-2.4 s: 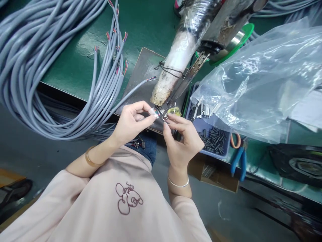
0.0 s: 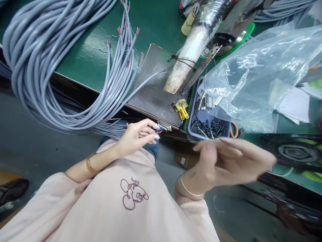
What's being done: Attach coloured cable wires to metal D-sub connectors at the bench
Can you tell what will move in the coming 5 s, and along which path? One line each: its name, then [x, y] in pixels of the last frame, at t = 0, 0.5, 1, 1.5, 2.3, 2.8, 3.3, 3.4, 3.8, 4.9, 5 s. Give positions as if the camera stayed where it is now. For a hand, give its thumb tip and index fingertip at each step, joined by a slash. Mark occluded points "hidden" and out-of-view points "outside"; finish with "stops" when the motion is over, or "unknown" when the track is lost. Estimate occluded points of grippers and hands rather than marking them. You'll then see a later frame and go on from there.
grey cable with coloured wires: [147, 81] [147, 81] [144, 83] [125, 50] [167, 127] [151, 119] [148, 108] [151, 109] [159, 117] [158, 120] [158, 120]
metal D-sub connector: hidden hidden hidden [208, 111] [225, 119] [250, 126] [235, 124] [232, 119] [179, 119] [187, 118] [184, 118]
thin solder wire: hidden [198, 123] hidden hidden hidden [230, 124] [227, 101] hidden hidden hidden hidden
left hand: [161, 138]/[156, 131] [156, 142]/[158, 138] [137, 100]/[138, 96] [130, 53]/[123, 59] [190, 141]/[180, 137] [177, 126]/[166, 122] [167, 112]/[156, 110] [170, 113]/[160, 111] [174, 120]/[169, 116] [176, 125]/[168, 122] [176, 124]/[168, 121]

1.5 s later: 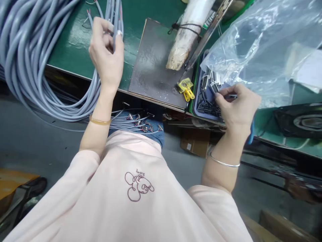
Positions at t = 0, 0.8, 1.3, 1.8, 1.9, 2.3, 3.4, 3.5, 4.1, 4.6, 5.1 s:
grey cable with coloured wires: [117, 30] [172, 110] [154, 105] [149, 93] [153, 94] [162, 102] [162, 105] [161, 105] [162, 103] [164, 112] [154, 95]
metal D-sub connector: [215, 88] [235, 92] [267, 94] [249, 93] [246, 88] [184, 98] [194, 96] [190, 96] [184, 95] [178, 105] [214, 102]
thin solder wire: hidden hidden [243, 95] [240, 68] hidden hidden hidden hidden hidden hidden [201, 87]
left hand: [123, 29]/[116, 37] [199, 119]/[187, 118] [183, 106]/[171, 104] [171, 92]/[159, 92] [175, 93]/[164, 93] [179, 99]/[173, 96] [182, 105]/[173, 103] [182, 104]/[172, 102] [180, 102]/[172, 100] [183, 113]/[174, 108] [170, 91]/[159, 93]
right hand: [213, 97]/[220, 95] [236, 94]/[245, 98] [268, 100]/[271, 107] [259, 98]/[258, 102] [239, 98]/[240, 100] [183, 108]/[183, 108] [196, 104]/[196, 107] [194, 105]/[195, 106] [190, 101]/[192, 106] [179, 106]/[183, 110] [219, 102]/[224, 105]

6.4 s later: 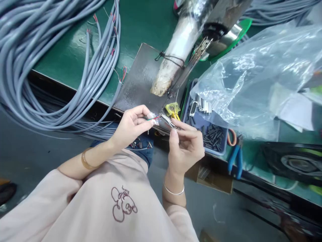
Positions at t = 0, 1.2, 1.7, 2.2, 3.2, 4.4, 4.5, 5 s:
grey cable with coloured wires: [147, 120] [147, 111] [147, 112] [146, 116] [148, 111] stops
metal D-sub connector: [168, 121] [165, 113] [165, 114] [164, 114] [165, 111] [161, 110] stops
left hand: [158, 125]/[150, 122] [160, 117]/[150, 114] [160, 117]/[150, 114] [161, 120]/[150, 116] [159, 116]/[151, 112] [157, 115]/[148, 114] stops
right hand: [172, 129]/[172, 134] [166, 122]/[166, 127] [165, 122]/[165, 129] [166, 122]/[168, 126] [164, 119]/[165, 122] stops

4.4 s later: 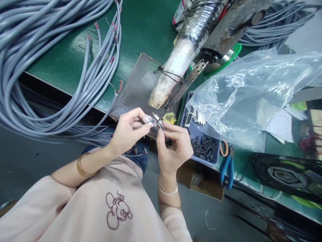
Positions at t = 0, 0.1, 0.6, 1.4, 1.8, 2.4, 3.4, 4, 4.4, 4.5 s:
grey cable with coloured wires: [142, 122] [142, 121] [144, 121] [143, 126] [141, 133] [138, 129] [143, 124] stops
metal D-sub connector: [158, 121] [158, 120] [158, 120] [159, 124] [156, 136] [152, 133] [157, 123] [160, 120] stops
left hand: [154, 127]/[145, 124] [154, 126]/[146, 124] [154, 125]/[146, 123] [154, 129]/[148, 125] [150, 139]/[152, 134] [152, 134]/[144, 129] [153, 129]/[145, 125] [155, 126]/[149, 123] stops
right hand: [159, 129]/[160, 135] [159, 129]/[159, 134] [159, 129]/[159, 134] [157, 132]/[158, 137] [164, 137]/[160, 130] [171, 145]/[174, 144] [158, 132]/[158, 135] [161, 130]/[161, 133] [159, 132]/[160, 137] [160, 131]/[161, 137]

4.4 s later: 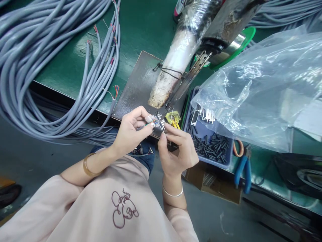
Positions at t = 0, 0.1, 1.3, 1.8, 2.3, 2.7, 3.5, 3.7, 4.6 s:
grey cable with coloured wires: [144, 126] [145, 125] [140, 134] [139, 137] [144, 145] [145, 143] [147, 142] [147, 142] [144, 146]
metal D-sub connector: [160, 122] [162, 122] [157, 128] [155, 136] [154, 138] [159, 142] [162, 136] stops
left hand: [155, 127]/[147, 124] [156, 127]/[149, 124] [152, 135]/[149, 129] [147, 143]/[151, 137] [152, 150]/[147, 135] [152, 150]/[148, 139] [157, 147]/[152, 141] [158, 147]/[154, 140] [157, 151]/[151, 144]
right hand: [161, 132]/[162, 138] [162, 131]/[163, 137] [158, 138]/[158, 145] [199, 163]/[193, 155] [159, 142]/[157, 139] [164, 144]/[162, 147] stops

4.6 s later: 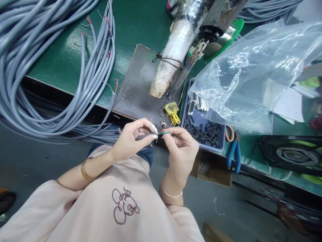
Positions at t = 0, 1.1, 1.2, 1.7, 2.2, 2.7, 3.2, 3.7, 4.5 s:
grey cable with coloured wires: [147, 136] [146, 136] [146, 136] [146, 135] [146, 138] [147, 132] [145, 125] [145, 117] [145, 114]
metal D-sub connector: [164, 126] [164, 126] [165, 127] [163, 125] [164, 129] [161, 129] [158, 123] [161, 112] [161, 106]
left hand: [160, 139]/[154, 133] [156, 137]/[154, 138] [156, 138]/[155, 138] [155, 135]/[154, 132] [157, 140]/[159, 132] [163, 135]/[155, 132] [159, 131]/[149, 126] [157, 120]/[149, 118] [158, 113]/[150, 112]
right hand: [164, 132]/[163, 134] [164, 132]/[164, 135] [164, 133]/[163, 135] [163, 131]/[162, 135] [161, 133]/[159, 135] [176, 135]/[178, 137] [166, 132]/[167, 136] [165, 126]/[165, 131] [165, 120]/[165, 125]

